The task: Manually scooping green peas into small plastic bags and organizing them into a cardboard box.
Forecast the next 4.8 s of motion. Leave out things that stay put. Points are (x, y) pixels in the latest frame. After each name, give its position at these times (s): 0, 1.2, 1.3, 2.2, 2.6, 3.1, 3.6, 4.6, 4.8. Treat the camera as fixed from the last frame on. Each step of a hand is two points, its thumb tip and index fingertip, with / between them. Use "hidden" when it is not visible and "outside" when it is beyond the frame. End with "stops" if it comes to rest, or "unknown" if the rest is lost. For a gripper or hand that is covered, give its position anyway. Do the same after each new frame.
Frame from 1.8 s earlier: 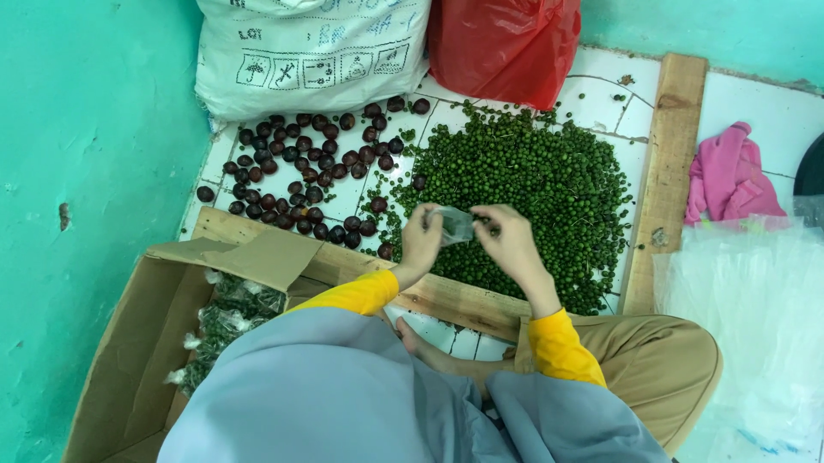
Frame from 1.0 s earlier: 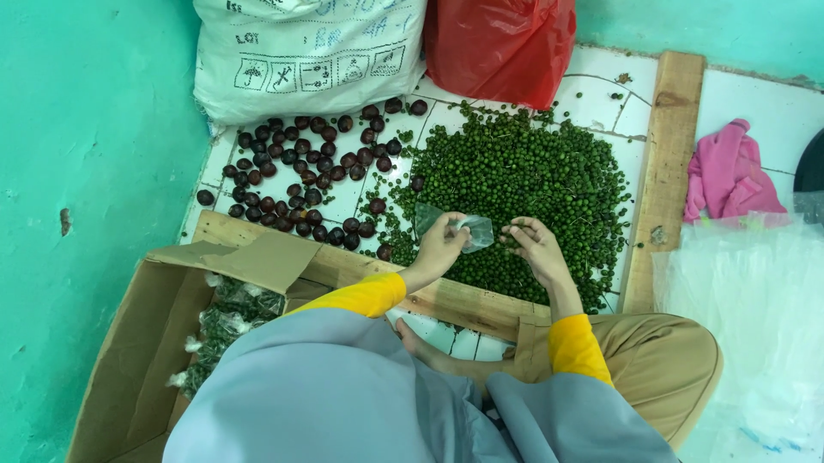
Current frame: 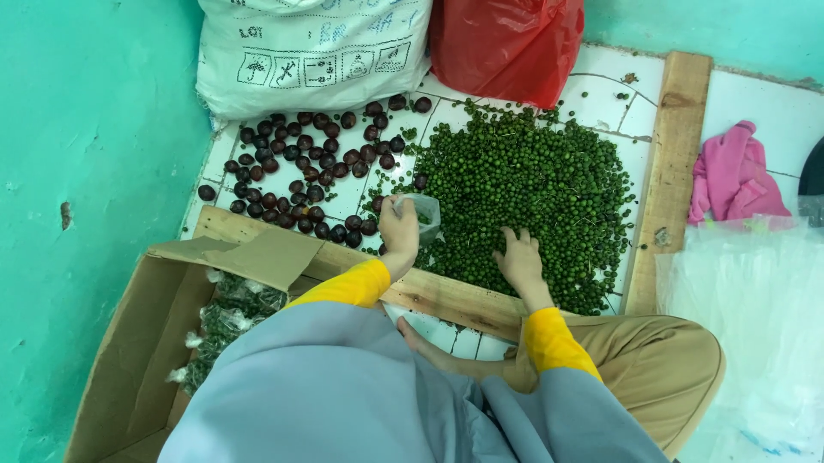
small clear plastic bag: (424, 216) (440, 218) (438, 215) (470, 228) (470, 227) (471, 232) (460, 228) (464, 228) (470, 227)
left hand: (404, 201)/(405, 202) (422, 204)/(428, 211) (415, 201)/(422, 203) (459, 215)/(463, 214) (457, 215)/(461, 215) (460, 219)/(465, 220) (451, 214)/(460, 218) (448, 212)/(456, 212) (458, 214)/(464, 213)
right hand: (496, 254)/(504, 229) (492, 226)/(494, 217) (478, 247)/(495, 223) (524, 218)/(512, 215) (521, 207)/(512, 211) (500, 225)/(492, 210) (474, 231)/(469, 219) (501, 233)/(495, 215) (521, 222)/(517, 212)

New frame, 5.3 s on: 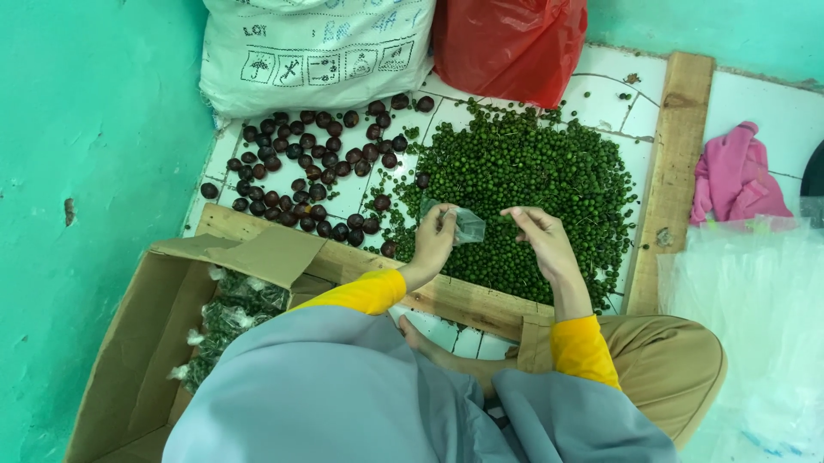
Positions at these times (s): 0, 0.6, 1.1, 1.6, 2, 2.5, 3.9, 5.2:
small clear plastic bag: (466, 225) (443, 215) (462, 230) (445, 220) (448, 223) (482, 236) (468, 236) (449, 228)
left hand: (449, 210)/(458, 211) (417, 203)/(427, 203) (451, 213)/(460, 216) (429, 206)/(429, 210) (428, 204)/(431, 212) (484, 222)/(482, 224) (461, 214)/(464, 219) (443, 209)/(446, 209)
right hand: (513, 207)/(502, 209) (501, 240)/(500, 227) (474, 227)/(462, 217) (491, 220)/(497, 210) (504, 240)/(504, 233) (533, 227)/(528, 216) (488, 232)/(493, 230) (494, 247)/(491, 241)

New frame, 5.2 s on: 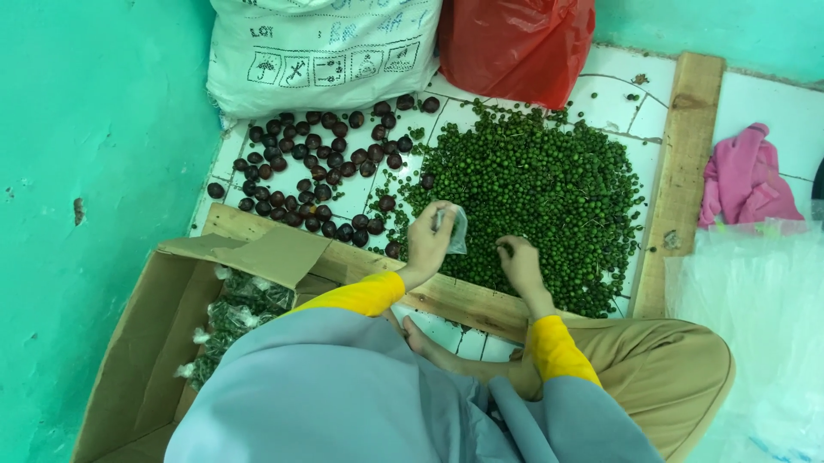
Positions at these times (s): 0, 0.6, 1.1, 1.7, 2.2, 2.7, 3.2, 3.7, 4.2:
small clear plastic bag: (455, 229) (481, 241) (478, 232) (463, 223) (476, 231) (484, 238) (485, 238) (478, 239) (459, 229)
left hand: (449, 210)/(452, 210) (484, 228)/(491, 220) (465, 222)/(470, 216) (443, 202)/(456, 205) (462, 212)/(473, 215) (481, 230)/(486, 222) (479, 235)/(485, 222) (476, 234)/(482, 222) (444, 214)/(454, 216)
right hand: (500, 248)/(497, 242) (512, 242)/(494, 230) (498, 230)/(490, 216) (508, 254)/(504, 250) (492, 259)/(492, 243) (491, 264)/(501, 247) (518, 250)/(519, 237) (487, 252)/(487, 223) (477, 235)/(478, 227)

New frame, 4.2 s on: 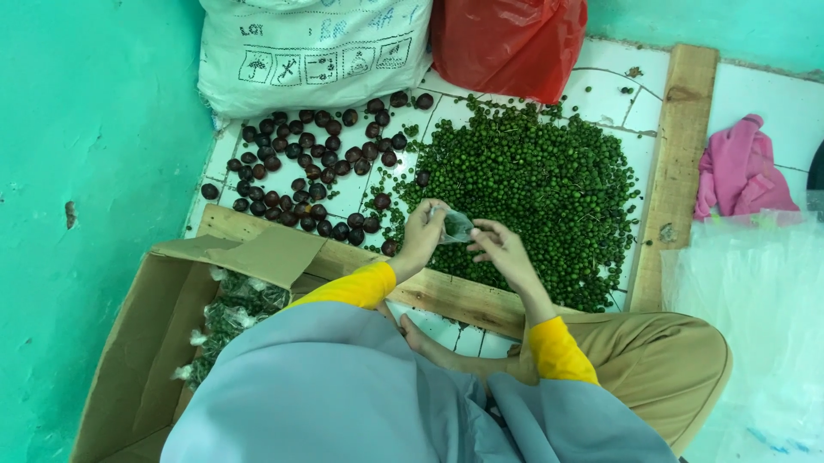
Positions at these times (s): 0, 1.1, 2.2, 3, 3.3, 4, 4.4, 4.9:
small clear plastic bag: (455, 225) (517, 222) (504, 233) (487, 278) (519, 289) (492, 262) (477, 250) (484, 247)
left hand: (439, 210)/(449, 212) (510, 264)/(501, 182) (511, 235)/(502, 250) (504, 282)/(473, 292) (515, 310)/(478, 314) (491, 274)/(457, 287) (477, 262)/(449, 283) (483, 255)/(450, 275)
right hand: (473, 231)/(473, 223) (538, 191)/(542, 209) (547, 182)/(521, 197) (494, 239)/(510, 254) (608, 187)/(600, 208) (591, 175)/(584, 170) (492, 247)/(509, 221) (545, 225)/(533, 227)

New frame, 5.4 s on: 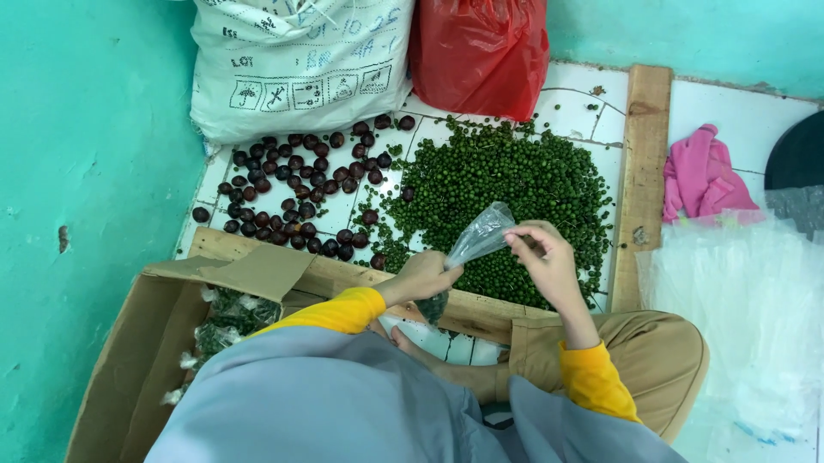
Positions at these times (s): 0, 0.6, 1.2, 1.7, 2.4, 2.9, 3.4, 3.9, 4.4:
small clear plastic bag: (463, 255) (463, 254) (451, 252) (468, 253) (470, 230) (474, 222) (481, 230) (497, 242) (517, 239)
left hand: (464, 265)/(439, 288) (458, 265)/(432, 281) (449, 265)/(421, 280) (458, 272)/(428, 285) (470, 237)/(454, 265) (482, 236)/(472, 267) (487, 243)/(471, 271) (498, 254)/(484, 279) (516, 253)/(504, 277)
right hand: (509, 239)/(507, 233) (525, 237)/(515, 243) (468, 223)/(484, 230) (461, 187)/(474, 194) (473, 193)/(470, 195) (497, 214)/(459, 189) (518, 196)/(488, 173) (526, 213)/(510, 208) (551, 205)/(536, 206)

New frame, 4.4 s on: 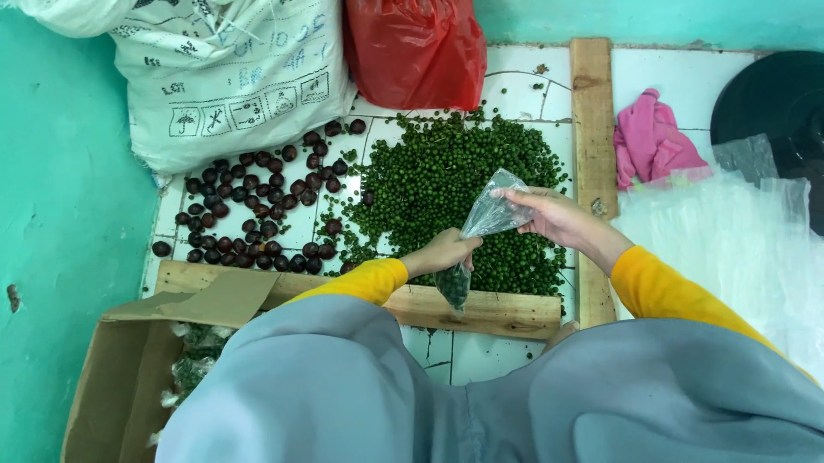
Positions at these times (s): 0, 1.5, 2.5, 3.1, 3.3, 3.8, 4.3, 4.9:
small clear plastic bag: (479, 229) (475, 189) (453, 226) (450, 212) (440, 197) (428, 199) (424, 202) (437, 207)
left hand: (481, 242)/(473, 268) (477, 204)/(475, 238) (471, 218)/(467, 240) (449, 198)/(461, 203) (432, 183)/(448, 182) (429, 199)/(429, 192) (424, 196)/(435, 200) (439, 186)/(437, 186)
right hand: (504, 192)/(493, 194) (544, 79)/(519, 99) (438, 141)/(445, 155) (452, 117)/(451, 147) (443, 143)/(456, 163) (412, 184)/(431, 192) (426, 185)/(417, 168) (439, 193)/(434, 189)

